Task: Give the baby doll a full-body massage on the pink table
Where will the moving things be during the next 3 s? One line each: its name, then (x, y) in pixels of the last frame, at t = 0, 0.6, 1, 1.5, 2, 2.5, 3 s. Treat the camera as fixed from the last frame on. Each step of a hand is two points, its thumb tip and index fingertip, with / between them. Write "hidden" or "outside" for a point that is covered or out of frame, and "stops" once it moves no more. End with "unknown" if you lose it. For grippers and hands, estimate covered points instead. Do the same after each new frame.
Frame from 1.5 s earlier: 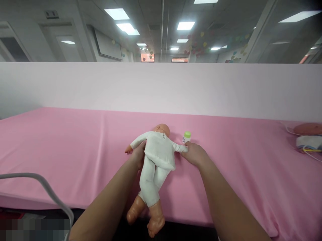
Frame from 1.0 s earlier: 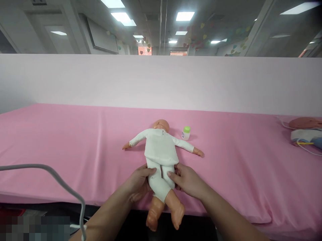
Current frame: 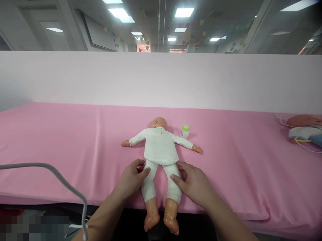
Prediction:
left hand: (149, 167)/(147, 163) (160, 174)/(164, 163) (159, 165)/(163, 153) (162, 158)/(163, 147) (161, 151)/(162, 141) (161, 145)/(161, 136) (160, 140)/(159, 132)
right hand: (174, 175)/(174, 168) (163, 179)/(160, 162) (160, 172)/(159, 154) (160, 167)/(162, 147) (159, 160)/(161, 141) (160, 153)/(162, 136) (160, 146)/(162, 132)

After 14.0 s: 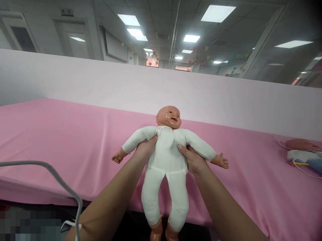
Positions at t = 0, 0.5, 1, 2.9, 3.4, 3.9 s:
baby doll in white outfit: (168, 157) (164, 152) (163, 156) stops
left hand: (156, 134)/(152, 138) (157, 138)/(155, 144) (156, 142)/(150, 148) (157, 128)/(154, 126) (155, 127)/(156, 129) (158, 128)/(156, 132)
right hand: (178, 144)/(178, 137) (171, 140)/(171, 138) (172, 145)/(171, 146) (171, 132)/(171, 131) unknown

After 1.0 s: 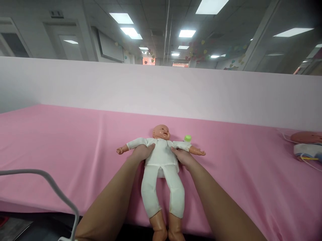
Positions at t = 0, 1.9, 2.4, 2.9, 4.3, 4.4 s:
left hand: (154, 145)/(148, 151) (154, 130)/(151, 128) (152, 128)/(154, 131) (156, 129)/(154, 134) unknown
right hand: (171, 147)/(171, 148) (170, 133)/(170, 132) unknown

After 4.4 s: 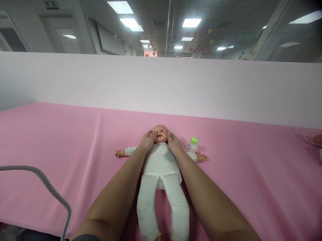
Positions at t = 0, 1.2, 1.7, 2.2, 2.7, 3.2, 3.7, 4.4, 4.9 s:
baby doll in white outfit: (162, 167) (162, 166) (162, 167) (162, 170) (163, 173) stops

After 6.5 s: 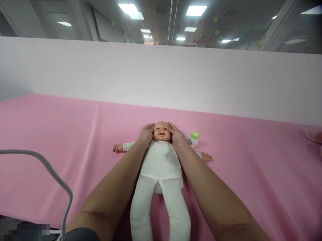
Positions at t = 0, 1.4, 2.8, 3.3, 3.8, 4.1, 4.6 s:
left hand: (156, 127)/(156, 125) (160, 129)/(156, 126) (161, 127)/(157, 127) (157, 125)/(157, 126) (163, 135)/(158, 124) (163, 135)/(158, 123) (160, 131)/(156, 123)
right hand: (168, 127)/(167, 122) (162, 129)/(167, 123) (163, 128)/(167, 124) (169, 128)/(169, 122) (163, 136)/(171, 122) (163, 137)/(171, 122) (166, 132)/(169, 121)

